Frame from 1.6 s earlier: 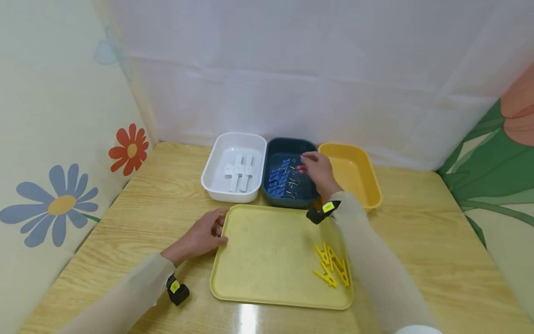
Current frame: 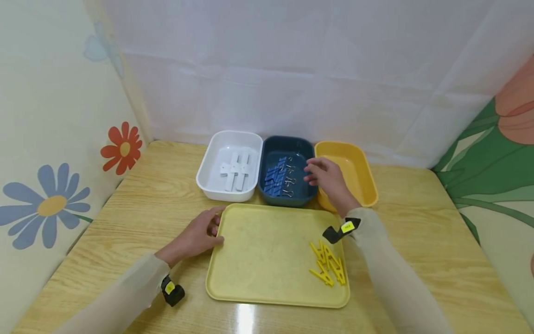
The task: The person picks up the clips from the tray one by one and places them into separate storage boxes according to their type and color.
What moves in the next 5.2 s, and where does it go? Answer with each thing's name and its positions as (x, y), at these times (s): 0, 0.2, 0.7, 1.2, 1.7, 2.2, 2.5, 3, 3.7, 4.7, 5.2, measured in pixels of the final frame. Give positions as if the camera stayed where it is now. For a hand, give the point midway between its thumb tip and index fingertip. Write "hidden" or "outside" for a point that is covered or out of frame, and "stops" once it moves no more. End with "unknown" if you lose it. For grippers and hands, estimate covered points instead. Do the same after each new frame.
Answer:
yellow clothespin: (320, 254) (320, 254) (320, 254) (320, 254) (320, 254) (320, 254) (320, 254) (320, 254) (318, 249) (326, 221) (330, 209)
right hand: (299, 163) (299, 164) (302, 168) (305, 177) (310, 189) (309, 209) (308, 221) (304, 241) (299, 244) (313, 211) (319, 198)

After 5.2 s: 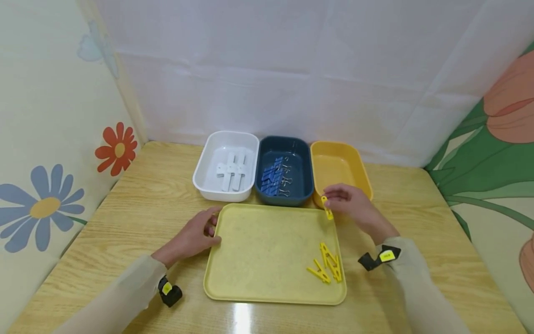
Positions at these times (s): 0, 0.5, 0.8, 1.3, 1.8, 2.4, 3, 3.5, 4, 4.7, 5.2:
yellow clothespin: (327, 208) (331, 195) (333, 189) (331, 186) (326, 191) stops
right hand: (316, 197) (322, 183) (324, 179) (320, 176) (317, 180) (322, 178) (323, 181) (323, 188) (323, 197) (317, 218) (314, 234)

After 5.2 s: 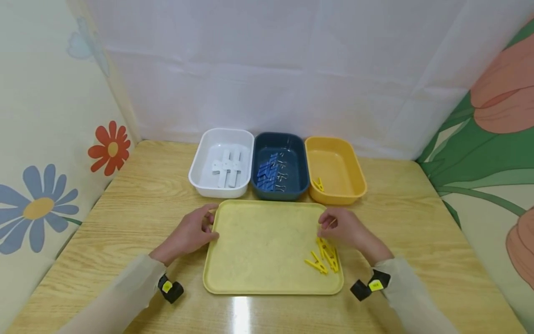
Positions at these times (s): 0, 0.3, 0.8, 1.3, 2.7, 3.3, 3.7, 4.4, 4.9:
yellow clothespin: (324, 248) (324, 248) (323, 247) (323, 242) (334, 196) (336, 185) (333, 183) (332, 187) (330, 187)
right hand: (310, 228) (308, 234) (305, 239) (306, 233) (322, 183) (325, 173) (322, 171) stops

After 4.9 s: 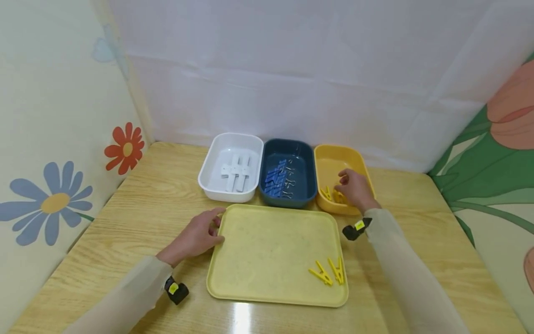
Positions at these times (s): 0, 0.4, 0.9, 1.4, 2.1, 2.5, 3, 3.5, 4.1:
right hand: (328, 181) (331, 181) (331, 189) (333, 196) (329, 211) (324, 223) (313, 238) (303, 253) (299, 265)

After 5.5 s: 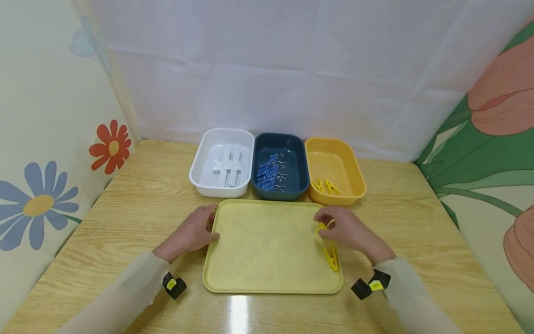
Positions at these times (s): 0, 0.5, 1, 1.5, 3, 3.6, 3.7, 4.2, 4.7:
yellow clothespin: (325, 228) (334, 210) (342, 197) (346, 185) (343, 184) (340, 188) stops
right hand: (308, 227) (318, 211) (324, 198) (330, 185) (330, 178) stops

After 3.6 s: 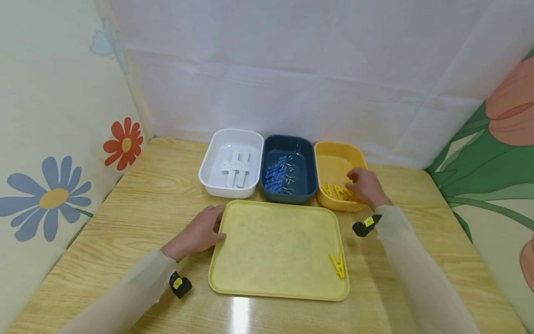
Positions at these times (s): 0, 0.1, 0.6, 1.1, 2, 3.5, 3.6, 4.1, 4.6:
yellow clothespin: (339, 266) (339, 266) (339, 266) (339, 266) (339, 266) (335, 257) (333, 254) (326, 238) (333, 220)
right hand: (338, 180) (338, 179) (341, 178) (339, 181) (331, 209) (317, 251) (315, 248) (313, 239) (320, 223)

